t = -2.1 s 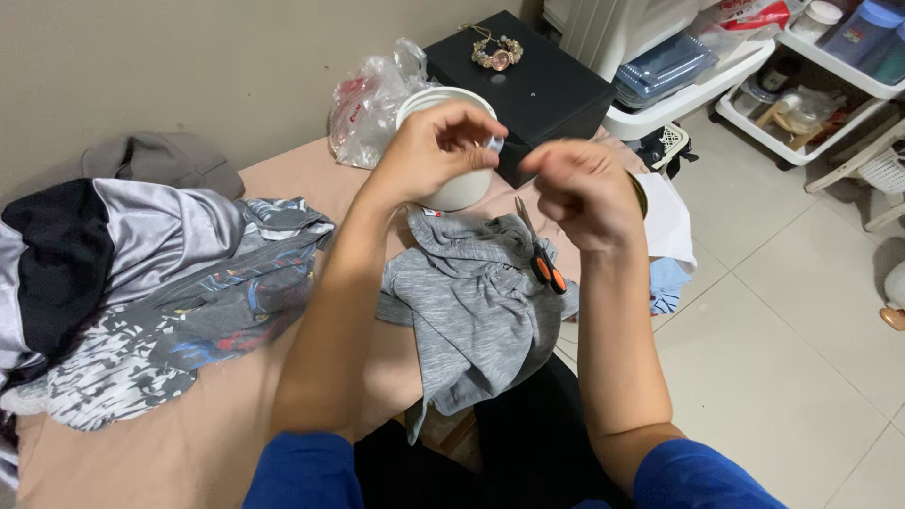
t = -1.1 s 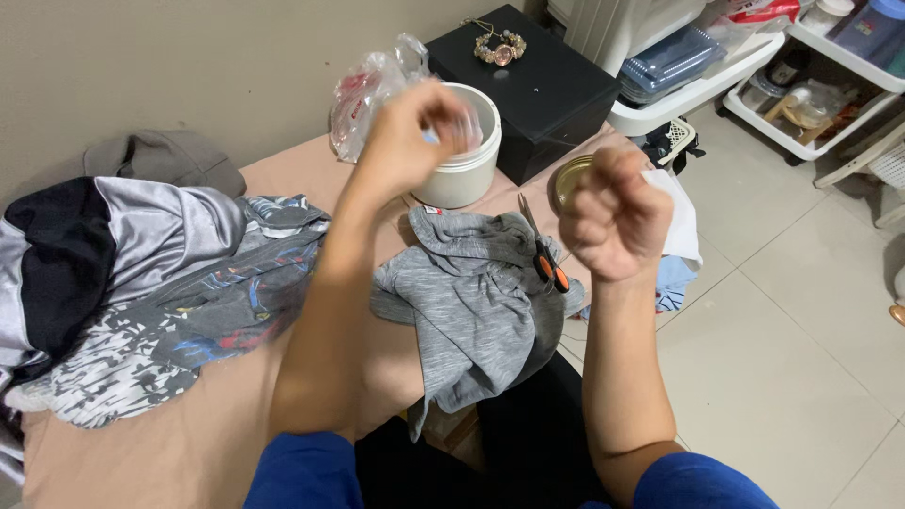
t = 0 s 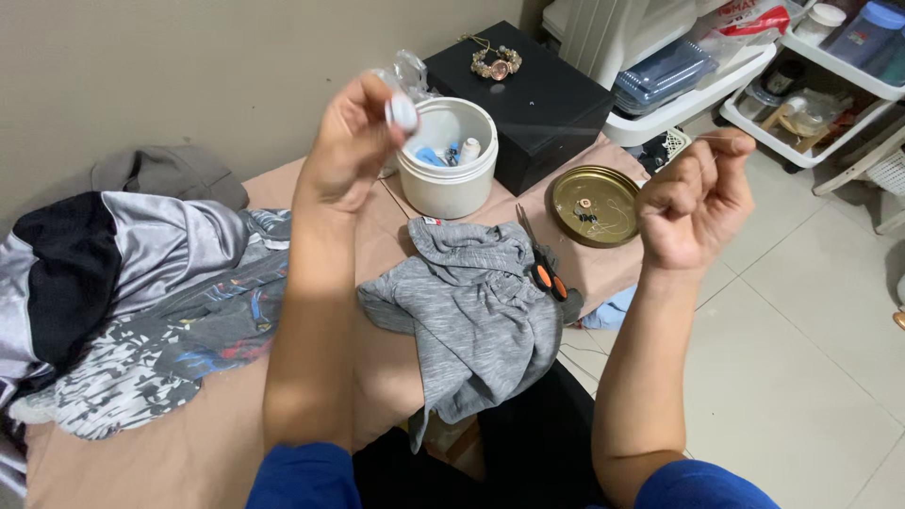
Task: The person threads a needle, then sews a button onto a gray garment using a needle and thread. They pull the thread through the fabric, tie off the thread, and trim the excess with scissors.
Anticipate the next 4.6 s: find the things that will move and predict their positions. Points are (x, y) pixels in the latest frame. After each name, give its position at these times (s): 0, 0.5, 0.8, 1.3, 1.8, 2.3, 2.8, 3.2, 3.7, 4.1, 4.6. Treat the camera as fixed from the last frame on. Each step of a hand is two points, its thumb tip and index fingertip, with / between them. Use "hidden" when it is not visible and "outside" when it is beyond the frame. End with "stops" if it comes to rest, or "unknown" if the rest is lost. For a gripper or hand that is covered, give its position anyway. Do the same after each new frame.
small white thread spool: (402, 112) (381, 84) hidden hidden hidden hidden hidden hidden hidden hidden hidden
sewing needle with thin thread: (559, 130) (546, 110) hidden hidden hidden (553, 184) hidden hidden hidden hidden (585, 162)
left hand: (410, 140)/(405, 112) (394, 101)/(381, 85) (433, 154)/(418, 117) (552, 210)/(552, 143) (573, 249)/(576, 241) (463, 164)/(470, 169) (606, 291)/(591, 263) (636, 278)/(633, 253) (521, 239)/(515, 235) (450, 193)/(445, 194) (428, 154)/(423, 154)
right hand: (747, 143)/(743, 156) (758, 152)/(758, 167) (666, 165)/(656, 166) (703, 179)/(632, 148) (770, 136)/(742, 140) outside (852, 159)/(837, 171) (887, 153)/(864, 166) outside outside outside

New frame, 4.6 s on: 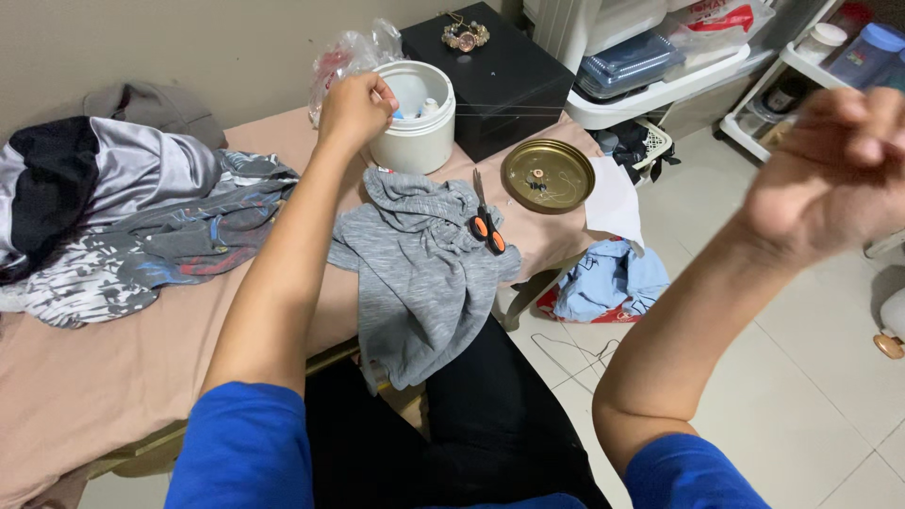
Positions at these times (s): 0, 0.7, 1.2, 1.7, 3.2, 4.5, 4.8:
sewing needle with thin thread: (516, 109) (499, 93) (482, 78) (473, 68) (414, 69) (422, 86) (410, 76)
left hand: (393, 102)/(388, 102) (371, 56)/(360, 19) (485, 102)/(488, 87) (467, 51)/(464, 44) (422, 75)/(406, 57) (419, 91)/(414, 80) (400, 58)/(393, 58)
right hand: outside/(893, 160) (810, 102)/(799, 124) (496, 87)/(511, 65) (503, 88)/(486, 80) (419, 69)/(424, 71) (426, 92)/(428, 94) (425, 96)/(426, 98)

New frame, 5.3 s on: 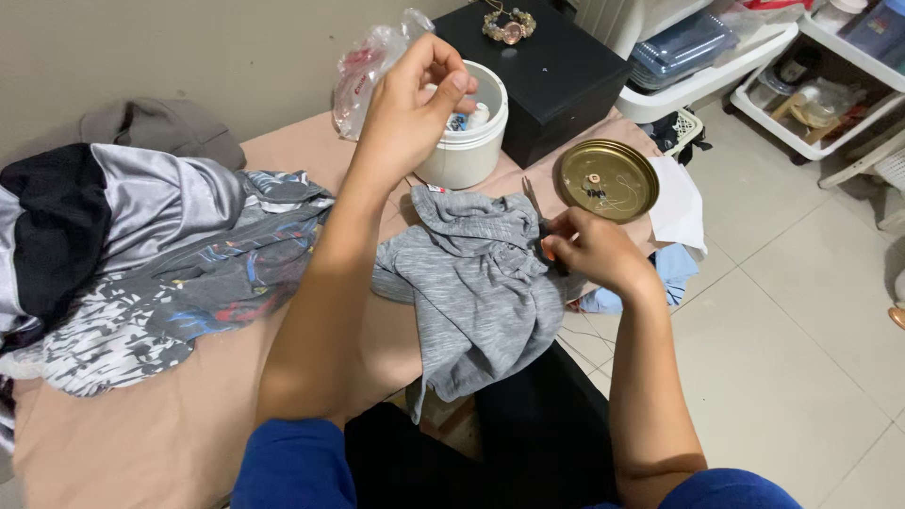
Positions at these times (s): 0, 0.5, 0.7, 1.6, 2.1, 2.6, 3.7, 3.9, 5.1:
orange and black scissors: (544, 228) (552, 200) (541, 213) (492, 152) (535, 192) (558, 210) stops
sewing needle with thin thread: (465, 88) (455, 75) (449, 72) (459, 79) (471, 83) (500, 114) (539, 165) (545, 176) (545, 191)
left hand: (466, 71)/(460, 71) (452, 67)/(454, 72) (446, 64)/(448, 68) (458, 74)/(459, 78) (466, 78)/(467, 83) (505, 112)/(499, 111) (539, 162)/(530, 158) (543, 172)/(536, 168) (545, 177)/(539, 167)
right hand: (547, 241)/(555, 231) (557, 252)/(554, 202) (529, 262)/(517, 211) (488, 186)/(469, 158) (535, 225)/(555, 193) (558, 164)/(561, 153) (545, 173)/(533, 184) (546, 186)/(534, 199) (538, 205)/(539, 206)

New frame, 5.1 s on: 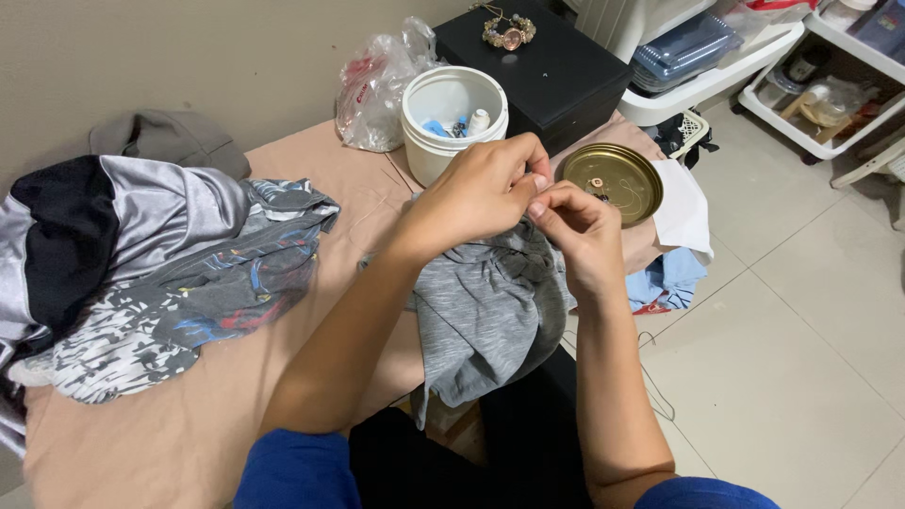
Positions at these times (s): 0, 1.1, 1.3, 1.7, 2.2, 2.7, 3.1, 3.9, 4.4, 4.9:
sewing needle with thin thread: (542, 194) (556, 201) (554, 187) (565, 198) (550, 198) (551, 191) (534, 196) (547, 193) (554, 190) (520, 153)
left hand: (541, 181)/(535, 171) (553, 188)/(549, 177) (545, 164)/(537, 159) (554, 200)/(548, 191) (548, 191)/(544, 179) (543, 193)/(537, 184) (537, 175)/(527, 167) (539, 190)/(533, 185) (544, 192)/(537, 188) (512, 129)/(505, 125)
right hand: (535, 209)/(536, 209) (572, 204)/(570, 204) (569, 210)/(566, 210) (592, 185)/(580, 186) (551, 203)/(551, 213) (555, 193)/(557, 189) (532, 226)/(531, 223) (552, 198)/(548, 207) (565, 185)/(565, 180) (529, 188)/(528, 190)

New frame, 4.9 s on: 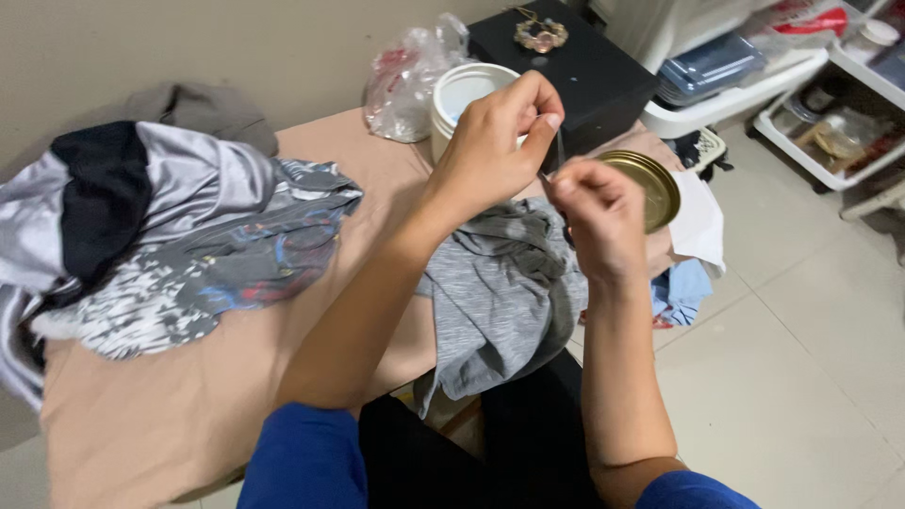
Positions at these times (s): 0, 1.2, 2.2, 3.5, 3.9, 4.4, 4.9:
sewing needle with thin thread: (560, 146) (535, 184) (549, 188) (538, 197) (559, 183) (545, 191) (538, 198)
left hand: (557, 122)/(550, 117) (527, 194)/(521, 193) (541, 202)/(533, 197) (530, 166)/(523, 166) (539, 189)/(535, 184) (543, 187)/(537, 185) (533, 194)/(526, 191)
right hand: (564, 181)/(562, 182) (540, 186)/(543, 176) (555, 178)/(544, 178) (542, 234)/(546, 231) (590, 174)/(578, 171) (556, 189)/(547, 210) (545, 202)/(549, 197)

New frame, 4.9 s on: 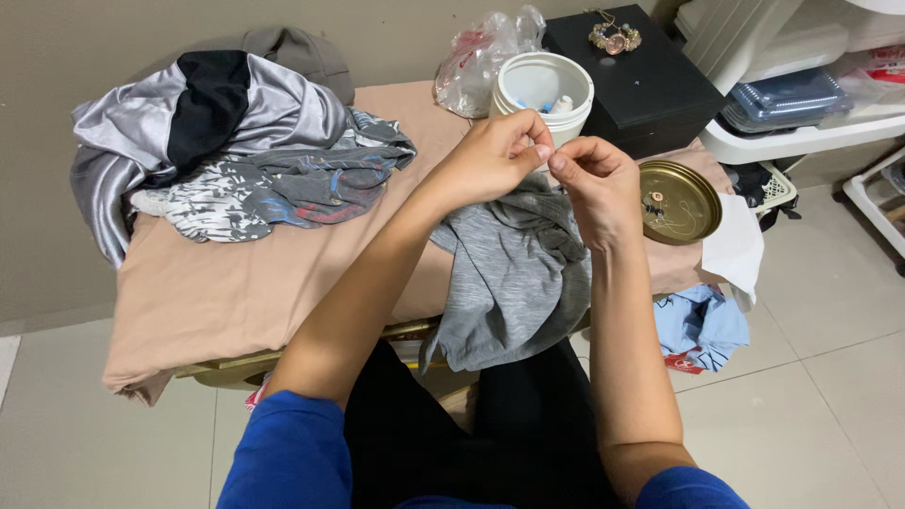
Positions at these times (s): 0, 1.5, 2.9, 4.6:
sewing needle with thin thread: (550, 156) (463, 54) hidden hidden
plain brownish-gray garment: (303, 55) (303, 55) (303, 55) (317, 25)
silver and black satin garment: (202, 112) (202, 112) (202, 112) (133, 141)
left hand: (547, 150)/(542, 148) (459, 63)/(463, 57) (307, 98)/(285, 69) (330, 168)/(321, 156)
right hand: (555, 159)/(560, 156) (519, 143)/(480, 153) (655, 92)/(647, 100) outside

